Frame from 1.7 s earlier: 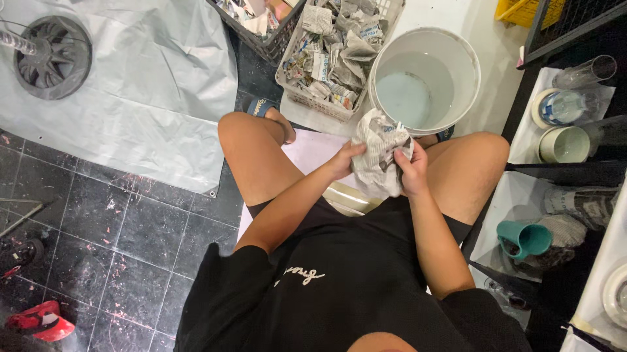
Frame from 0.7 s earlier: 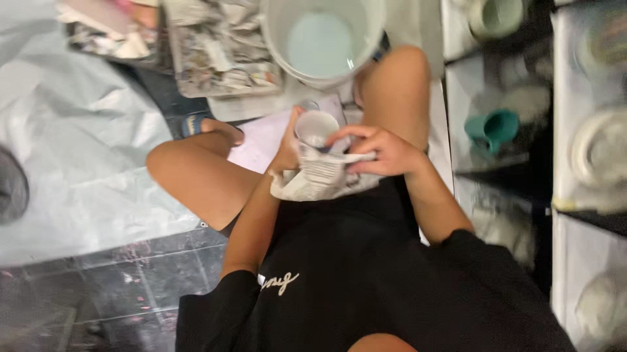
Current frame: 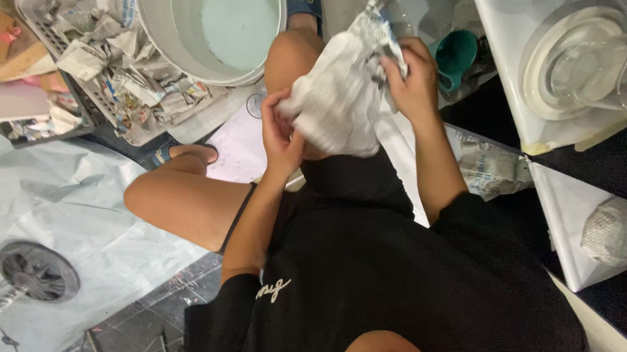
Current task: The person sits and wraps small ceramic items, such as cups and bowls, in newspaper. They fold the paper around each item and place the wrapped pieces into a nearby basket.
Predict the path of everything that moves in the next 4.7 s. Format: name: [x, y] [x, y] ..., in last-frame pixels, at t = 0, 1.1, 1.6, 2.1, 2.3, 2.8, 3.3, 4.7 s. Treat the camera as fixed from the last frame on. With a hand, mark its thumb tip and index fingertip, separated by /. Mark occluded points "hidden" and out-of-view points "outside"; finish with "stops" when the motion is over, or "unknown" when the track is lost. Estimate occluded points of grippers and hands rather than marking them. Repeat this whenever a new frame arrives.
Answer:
newspaper sheet: [338, 93] [310, 88] [226, 124] [215, 118] [207, 119] [221, 103] [204, 115] [219, 106]
left hand: [309, 120]/[289, 91] [293, 131]/[266, 95] [209, 141]/[190, 131] [192, 144]/[181, 137] [188, 147]/[175, 140] [207, 160]/[194, 144] [178, 149]/[174, 142] [166, 155]/[163, 139]
right hand: [384, 63]/[388, 55] [341, 61]/[344, 49] [257, 105]/[250, 86] [235, 74]/[234, 66] [235, 71]/[235, 63] [248, 39]/[245, 27] [243, 61]/[238, 52] [268, 44]/[256, 55]

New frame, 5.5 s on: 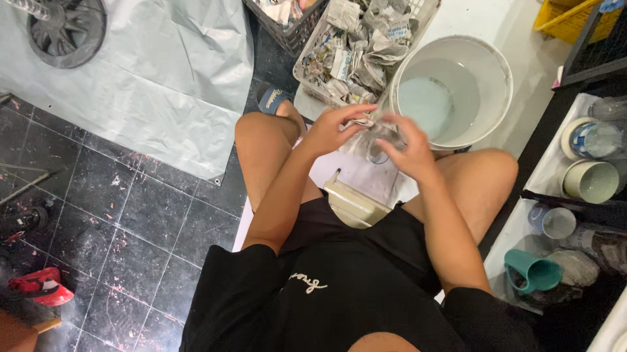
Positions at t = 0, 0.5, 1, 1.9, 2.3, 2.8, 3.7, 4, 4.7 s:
newspaper sheet: [364, 132] [372, 144] [365, 143] [383, 119] [383, 110] [388, 111] [380, 113] [378, 136] [376, 124]
left hand: [362, 126]/[370, 102] [354, 118]/[357, 114] [346, 102]/[351, 94] [375, 125]/[376, 115] [369, 118]/[371, 111] [376, 132]/[379, 127] [365, 116]/[366, 109] [365, 124]/[373, 121] [369, 116]/[370, 103]
right hand: [382, 138]/[391, 116] [380, 133]/[383, 128] [379, 134]/[383, 133] [396, 118]/[399, 112] [390, 124]/[390, 123] [401, 116]/[400, 117] [395, 121]/[395, 116] [413, 112]/[396, 106] [393, 119]/[402, 99]

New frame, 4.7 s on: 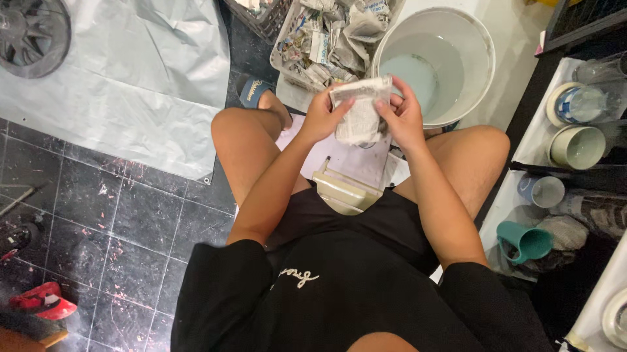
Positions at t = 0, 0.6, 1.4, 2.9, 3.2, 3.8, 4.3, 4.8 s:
newspaper sheet: [361, 110] [362, 104] [361, 128] [357, 125] [357, 100] [358, 109] [357, 102] [360, 98]
left hand: [353, 102]/[354, 89] [347, 110]/[344, 96] [348, 119]/[356, 111] [355, 127]/[355, 114] [354, 106]/[353, 96] [340, 107]/[358, 103] [349, 108]/[354, 91] [354, 106]/[357, 91]
right hand: [377, 104]/[385, 82] [378, 110]/[383, 109] [491, 173]/[498, 161] [368, 115]/[370, 108] [361, 113]/[363, 100] [378, 101]/[366, 96] [365, 106]/[369, 93] [367, 102]/[367, 102]

